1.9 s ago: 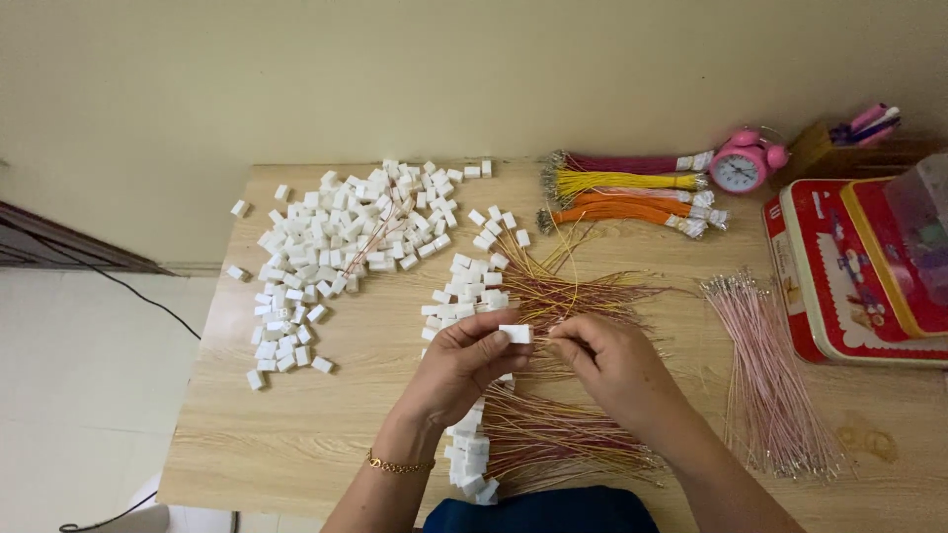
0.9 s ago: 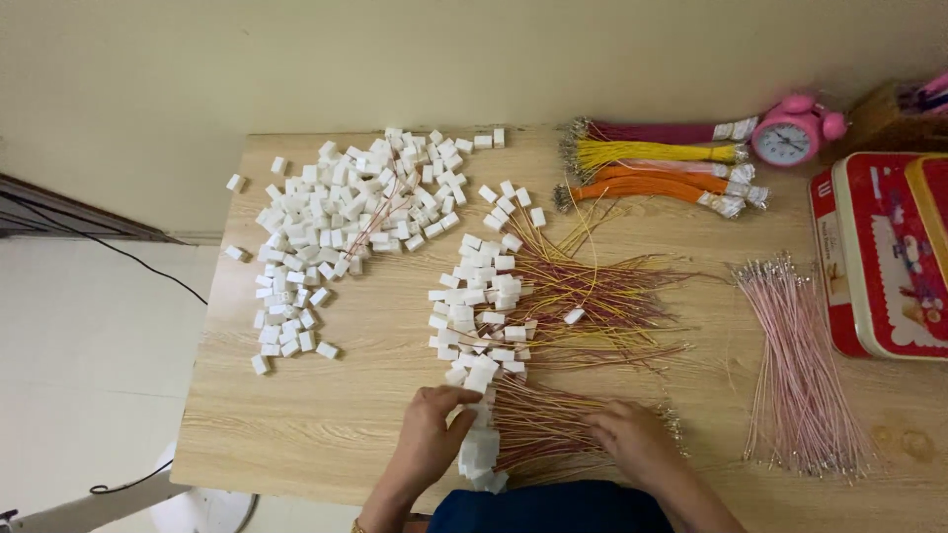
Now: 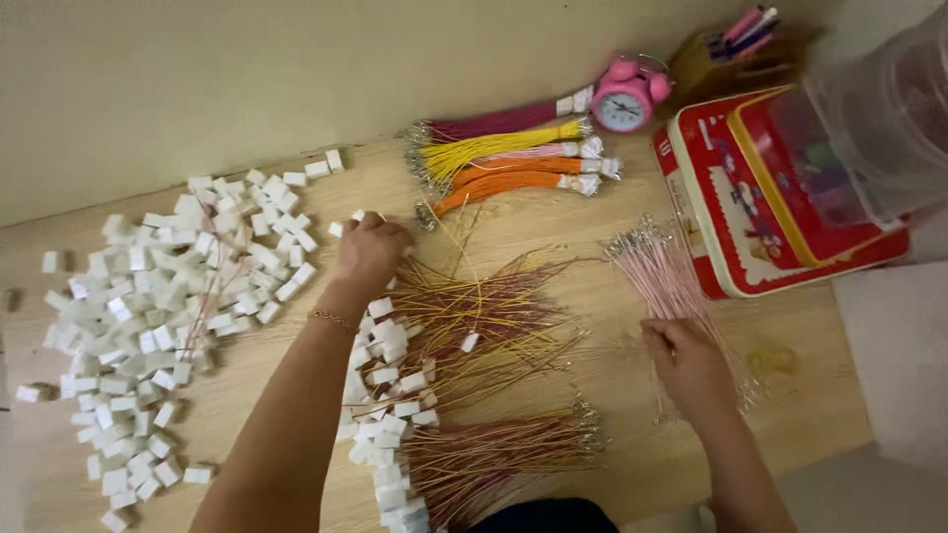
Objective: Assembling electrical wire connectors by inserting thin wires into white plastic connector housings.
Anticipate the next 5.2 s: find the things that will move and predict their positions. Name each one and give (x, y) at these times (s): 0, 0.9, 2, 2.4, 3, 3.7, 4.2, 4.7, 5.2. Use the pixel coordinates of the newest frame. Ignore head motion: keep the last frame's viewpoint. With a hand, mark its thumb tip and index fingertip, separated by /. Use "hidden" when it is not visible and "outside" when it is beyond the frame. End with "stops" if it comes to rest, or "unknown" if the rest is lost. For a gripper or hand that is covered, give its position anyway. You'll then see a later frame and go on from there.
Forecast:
white connector housing with wires: hidden hidden (245, 398) (271, 382) (363, 392) (375, 430) (384, 429) (401, 435) (401, 426)
thin pink wire: hidden hidden hidden (681, 234) (616, 294) (445, 452) (439, 463) (443, 448) (440, 447)
left hand: (402, 249)/(409, 245) (394, 308)/(389, 287) (235, 422)/(232, 384) (262, 407)/(261, 368) (344, 424)/(347, 380) (350, 438)/(367, 405) (359, 440)/(381, 390) (377, 444)/(400, 404) (382, 433)/(399, 394)
right hand: (650, 336)/(646, 328) (646, 343)/(647, 332) (649, 249)/(652, 250) (681, 239)/(682, 241) (745, 313)/(737, 290) (471, 461)/(464, 454) (469, 456)/(462, 463) (465, 439)/(462, 448) (453, 451)/(457, 449)

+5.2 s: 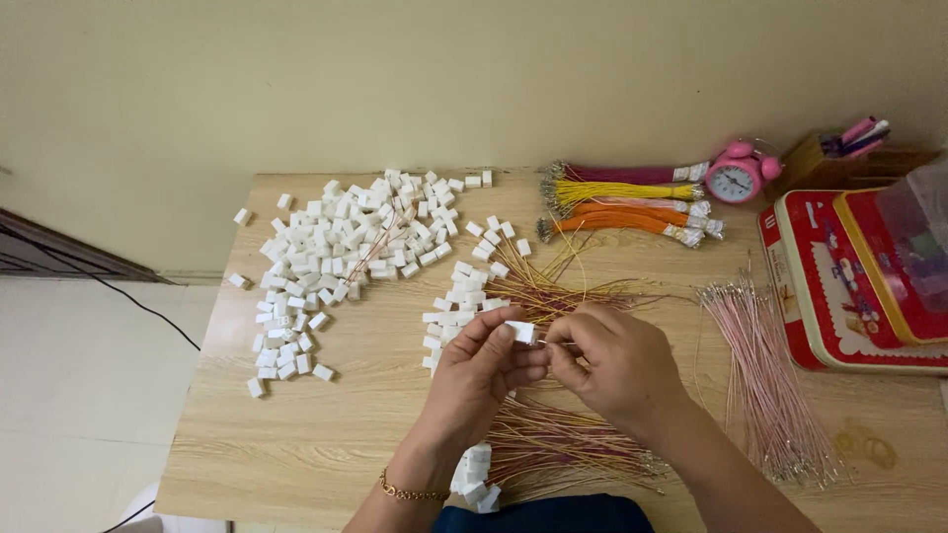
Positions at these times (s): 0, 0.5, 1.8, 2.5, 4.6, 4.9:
white connector housing with wires: (518, 332) (522, 331) (467, 385) hidden hidden hidden
white connector housing with wires: hidden hidden hidden hidden (489, 308) (494, 327)
left hand: (506, 329)/(521, 311) (510, 331)/(523, 311) (470, 415)/(469, 404) (469, 289)/(472, 279) (473, 310)/(491, 298) (482, 332)/(489, 304)
right hand: (556, 350)/(561, 344) (564, 345)/(568, 343) (563, 441)/(556, 438) (708, 375)/(710, 366) (764, 328)/(769, 292) (552, 349)/(553, 339)

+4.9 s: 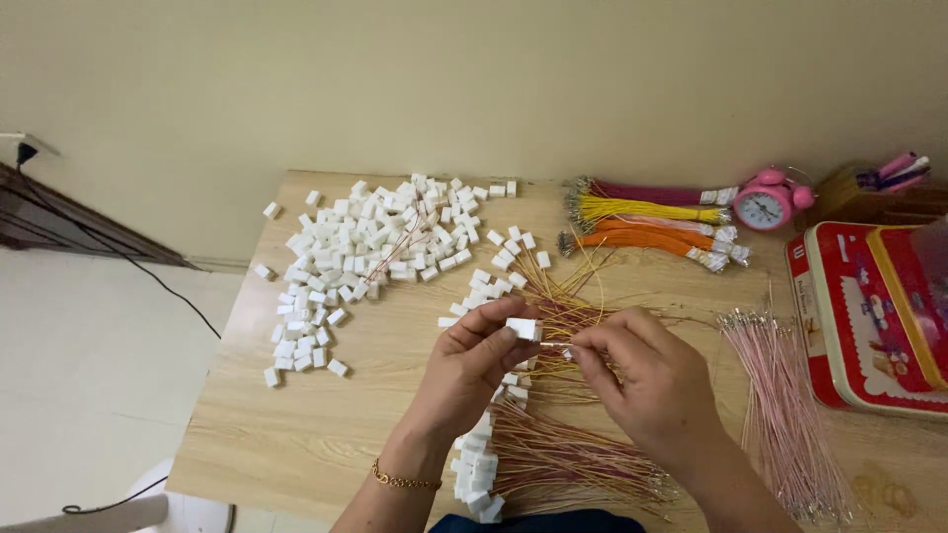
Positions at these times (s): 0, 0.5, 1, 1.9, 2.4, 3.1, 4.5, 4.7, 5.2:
white connector housing with wires: (523, 329) (530, 349) (541, 362) (521, 388) (489, 388) hidden hidden hidden hidden
white connector housing with wires: hidden hidden hidden hidden hidden hidden (493, 340) (519, 319) (543, 314)
thin pink wire: (561, 343) (564, 357) (564, 365) hidden hidden hidden hidden hidden hidden
thin pink wire: hidden hidden hidden hidden hidden hidden (780, 262) (751, 270) (606, 312)
left hand: (510, 333)/(520, 305) (516, 354)/(530, 331) (530, 368)/(542, 343) (512, 393)/(526, 373) (491, 393)/(492, 383) (517, 325)/(518, 305) (484, 347)/(495, 334) (513, 328)/(523, 313) (526, 310)/(540, 297)
right hand: (582, 355)/(584, 345) (582, 364)/(587, 363) (575, 372)/(576, 374) (554, 405)/(556, 350) (594, 444)/(588, 428) (662, 407)/(664, 401) (783, 272)/(785, 281) outside (625, 322)/(622, 317)

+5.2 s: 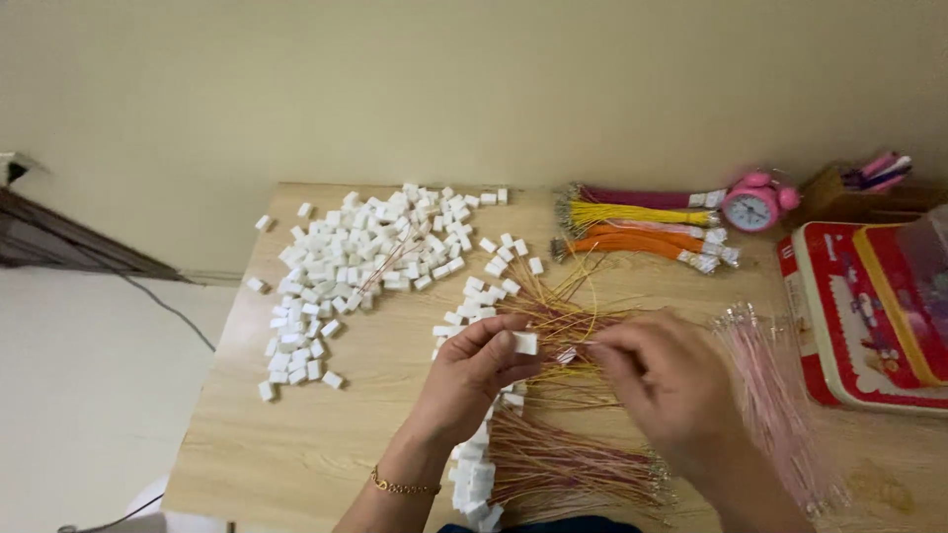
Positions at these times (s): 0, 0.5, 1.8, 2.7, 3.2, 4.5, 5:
white connector housing with wires: (523, 342) (512, 363) (527, 378) (520, 392) (518, 411) hidden hidden
thin pink wire: (584, 343) (543, 375) (551, 385) (540, 399) hidden hidden hidden
left hand: (506, 339)/(520, 324) (494, 358)/(508, 342) (512, 375)/(521, 358) (502, 387)/(513, 378) (507, 409)/(513, 399) (506, 343)/(497, 330) (500, 343)/(499, 337)
right hand: (603, 355)/(600, 349) (570, 382)/(566, 379) (565, 383)/(568, 387) (551, 408)/(549, 408) (539, 427)/(541, 377) (680, 414)/(681, 401) (694, 404)/(691, 393)

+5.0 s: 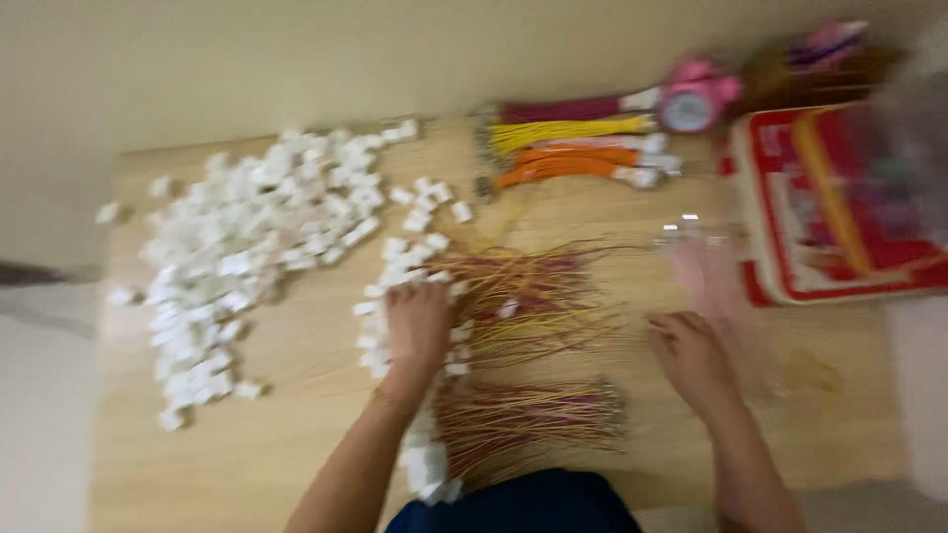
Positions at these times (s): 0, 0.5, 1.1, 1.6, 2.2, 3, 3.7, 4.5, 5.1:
white connector housing with wires: hidden (350, 298) (422, 313) (427, 315) (432, 340) (443, 349) (459, 366) (420, 387) hidden
left hand: (443, 302)/(441, 295) (352, 304)/(336, 292) (427, 333)/(422, 309) (401, 318)/(420, 300) (400, 344)/(429, 320) (410, 352)/(441, 325) (435, 366)/(450, 346) (403, 407)/(407, 400) (433, 286)/(431, 269)
right hand: (657, 333)/(654, 320) (734, 219)/(732, 213) (727, 204)/(732, 215) (783, 281)/(826, 233) (503, 369)/(503, 367) (509, 371)/(510, 375) (493, 384)/(496, 384) (546, 404)/(537, 398) (569, 367)/(571, 350)

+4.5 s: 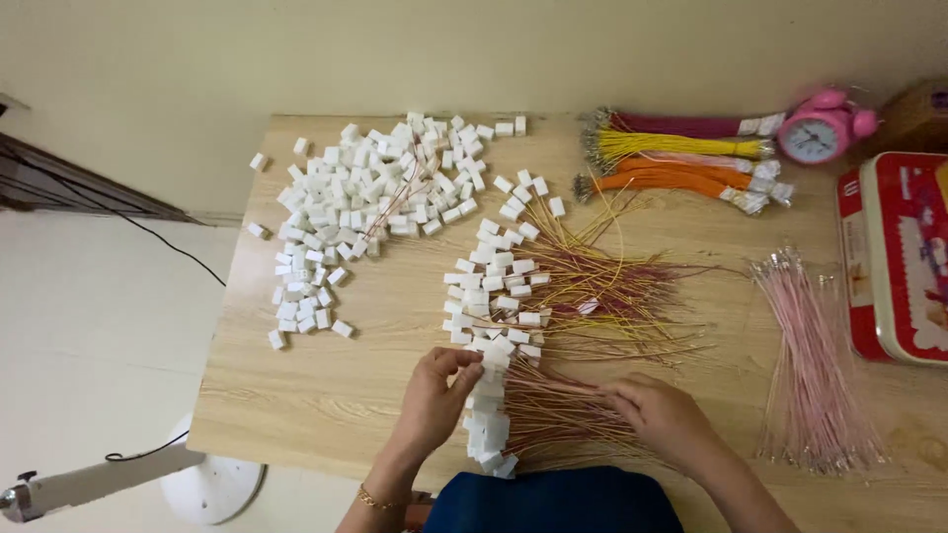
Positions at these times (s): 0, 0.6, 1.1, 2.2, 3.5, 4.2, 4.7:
bunch of connectors with pink, red and yellow wires: (560, 417) (560, 417) (560, 417) (560, 417) (514, 392) (431, 341) (449, 358)
pile of connectors with red and yellow wires: (555, 289) (555, 289) (560, 279) (569, 230) stops
left hand: (480, 370)/(482, 365) (518, 268)/(518, 252) (520, 267)/(515, 248) (474, 293)/(464, 264) (483, 472)/(485, 420) (352, 391)/(354, 320) (368, 324)/(290, 286)
right hand: (612, 399)/(602, 394) (638, 370)/(640, 356) (580, 356)/(576, 298) (598, 323)/(593, 278) (560, 446)/(536, 414) (454, 400)/(453, 362) (479, 419)/(473, 380)

